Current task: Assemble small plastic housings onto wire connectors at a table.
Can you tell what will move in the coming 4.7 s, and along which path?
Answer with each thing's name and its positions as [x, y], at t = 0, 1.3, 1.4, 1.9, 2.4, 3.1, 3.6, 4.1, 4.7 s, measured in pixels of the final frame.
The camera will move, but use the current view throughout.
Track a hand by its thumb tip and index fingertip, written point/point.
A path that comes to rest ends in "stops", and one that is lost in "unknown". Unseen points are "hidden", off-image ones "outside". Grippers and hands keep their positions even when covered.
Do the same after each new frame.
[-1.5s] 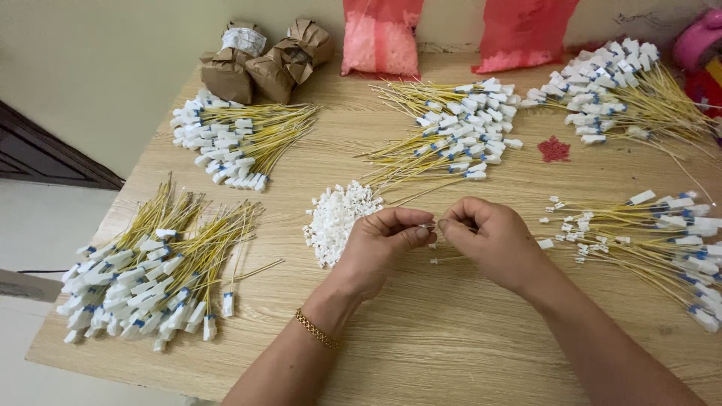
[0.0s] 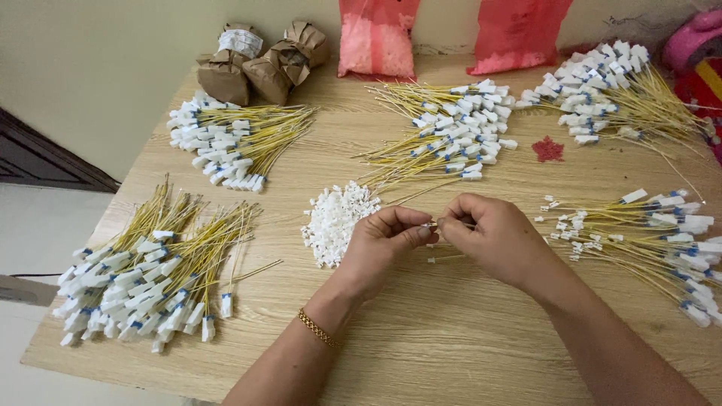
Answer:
yellow wire with white and blue connector: [434, 186] [434, 186] [434, 186] [434, 186] [434, 186] [438, 177] [458, 208] [453, 202] [460, 212]
left hand: [434, 233]/[428, 217] [432, 236]/[432, 223] [430, 235]/[432, 220] [428, 238]/[431, 226] [433, 249]/[442, 238] [423, 200]/[429, 180] [447, 200]/[461, 213] [430, 211]/[436, 215] [421, 210]/[423, 211]
right hand: [447, 230]/[450, 235] [444, 236]/[439, 237] [447, 234]/[442, 237] [442, 236]/[440, 240] [475, 242]/[470, 241] [479, 182]/[484, 172] [491, 201]/[494, 199] [483, 204]/[473, 189] [441, 212]/[433, 208]

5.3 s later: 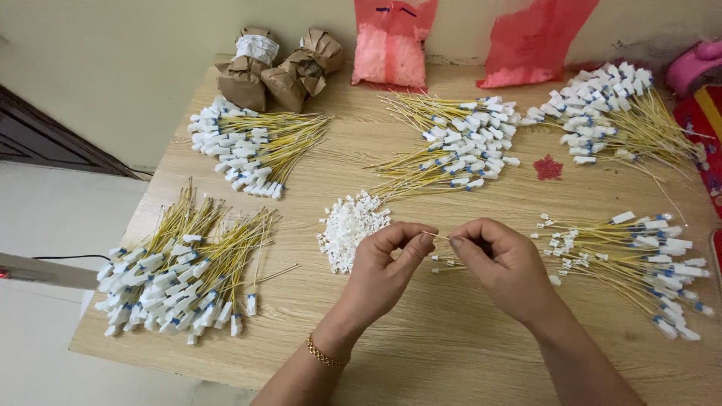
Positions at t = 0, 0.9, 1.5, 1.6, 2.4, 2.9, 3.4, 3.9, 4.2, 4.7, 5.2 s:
yellow wire with white and blue connector: [465, 239] [477, 249] [481, 246] [480, 247] [479, 247] [480, 246] [477, 245] [478, 246] [477, 249] [484, 243] [478, 253]
left hand: [432, 238]/[437, 236] [389, 207]/[383, 206] [432, 249]/[434, 235] [440, 250]/[438, 240] [436, 245]/[439, 245] [439, 242]/[441, 243] [422, 238]/[428, 228] [425, 241]/[431, 232] [431, 243]/[434, 232] [428, 238]/[433, 232] [437, 242]/[444, 245]
right hand: [457, 248]/[450, 244] [460, 255]/[456, 257] [466, 249]/[462, 254] [461, 252]/[458, 254] [459, 250]/[454, 251] [462, 245]/[457, 251] [461, 246]/[458, 253] [457, 250]/[457, 254] [456, 249]/[459, 254] [468, 247]/[466, 255] [456, 256]/[455, 256]

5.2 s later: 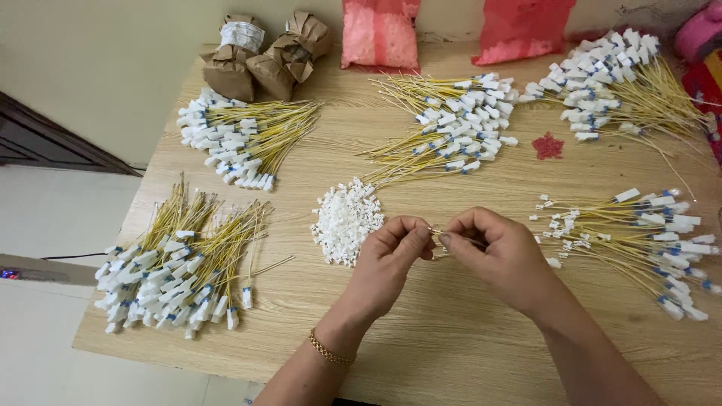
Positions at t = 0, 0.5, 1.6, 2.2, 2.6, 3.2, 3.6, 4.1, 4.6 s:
yellow wire with white and blue connector: hidden hidden hidden hidden hidden hidden [444, 187] [455, 187] [490, 184]
yellow wire with white and blue connector: hidden hidden hidden hidden hidden hidden [418, 173] [418, 173] [463, 195]
left hand: [426, 229]/[434, 233] [429, 233]/[434, 231] [423, 233]/[430, 227] [429, 235]/[436, 227] [435, 235]/[442, 228] [427, 240]/[427, 228] [441, 210]/[442, 191] [442, 191]/[439, 190] [454, 172]/[454, 165]
right hand: [447, 243]/[447, 243] [452, 237]/[450, 242] [451, 241]/[455, 246] [454, 240]/[457, 249] [451, 241]/[454, 249] [473, 169]/[477, 167] [471, 187]/[476, 174] [470, 194]/[480, 186] [519, 192]/[511, 180]

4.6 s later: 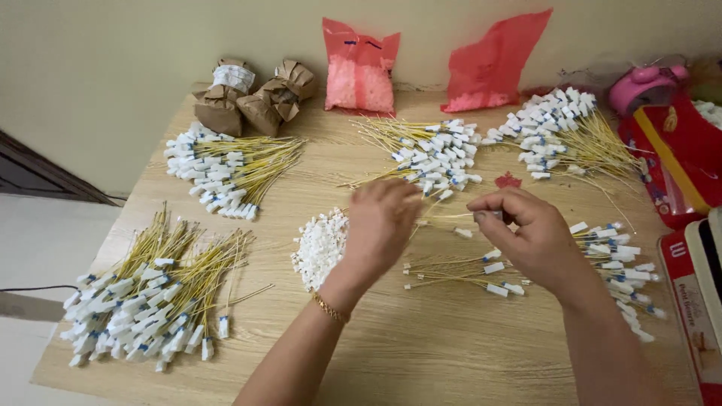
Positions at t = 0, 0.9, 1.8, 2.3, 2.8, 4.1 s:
yellow wire with white and blue connector: [453, 215] [431, 244] [434, 255] [499, 248] [473, 252] [437, 261]
left hand: [422, 204]/[423, 199] [396, 244]/[398, 243] [396, 250]/[399, 254] [360, 228]/[360, 224] [374, 241]/[371, 241] [394, 259]/[396, 245]
right hand: [478, 222]/[471, 212] [408, 244]/[401, 241] [417, 259]/[414, 256] [486, 251]/[482, 259] [458, 256]/[453, 258] [419, 266]/[424, 271]

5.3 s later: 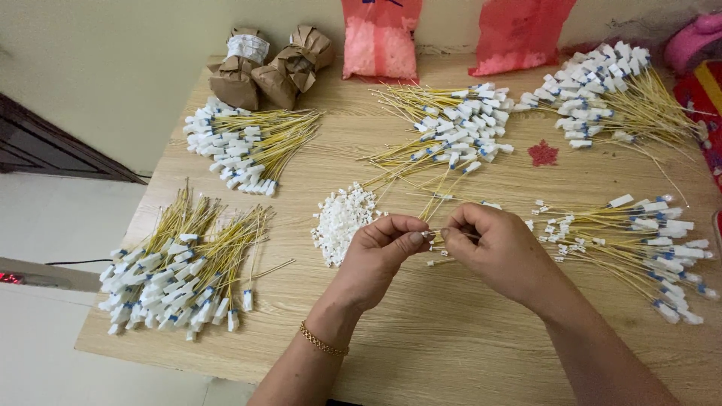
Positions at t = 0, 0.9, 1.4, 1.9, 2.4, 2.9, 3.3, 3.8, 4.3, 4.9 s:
yellow wire with white and blue connector: [453, 200] [453, 200] [453, 200] [452, 200] [464, 214] [478, 235] [466, 234] [453, 238] [451, 237] [442, 266]
left hand: [423, 234]/[425, 223] [426, 233]/[428, 221] [435, 236]/[436, 226] [427, 258]/[436, 253] [461, 221]/[454, 183] [414, 241]/[416, 246] [405, 236]/[410, 242] [423, 247]/[426, 238] [420, 239]/[424, 235] [406, 271]/[410, 278]
right hand: [450, 242]/[453, 246] [449, 236]/[451, 242] [447, 240]/[453, 248] [480, 214]/[483, 203] [478, 228]/[478, 206] [528, 238]/[538, 197] [505, 245]/[517, 210] [437, 241]/[433, 239] [438, 233]/[433, 246] [427, 271]/[424, 275]

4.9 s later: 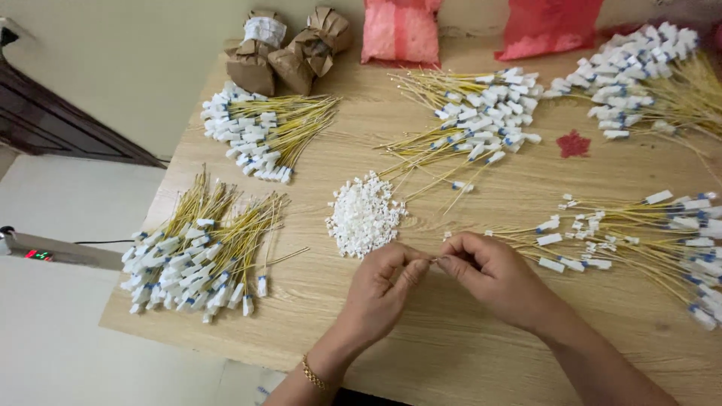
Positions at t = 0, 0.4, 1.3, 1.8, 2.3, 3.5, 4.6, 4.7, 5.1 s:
yellow wire with white and blue connector: [463, 259] [487, 242] [477, 236] [479, 241] [476, 243] [495, 236] stops
yellow wire with white and blue connector: [468, 183] [468, 183] [468, 183] [468, 183] [468, 183] [479, 177] [503, 227] [502, 228] [492, 226]
left hand: [424, 263]/[428, 271] [411, 212]/[405, 209] [425, 225]/[436, 220] [427, 227]/[440, 226] [441, 233]/[450, 229] [456, 236]/[455, 225] [436, 253]/[442, 254] [435, 251]/[441, 257] [435, 239]/[434, 251]
right hand: [446, 264]/[443, 267] [464, 247]/[463, 250] [453, 240]/[450, 242] [455, 246]/[456, 249] [453, 247]/[458, 252] [494, 160]/[486, 154] [555, 212]/[558, 206] [554, 214]/[559, 209] [527, 222]/[531, 201]

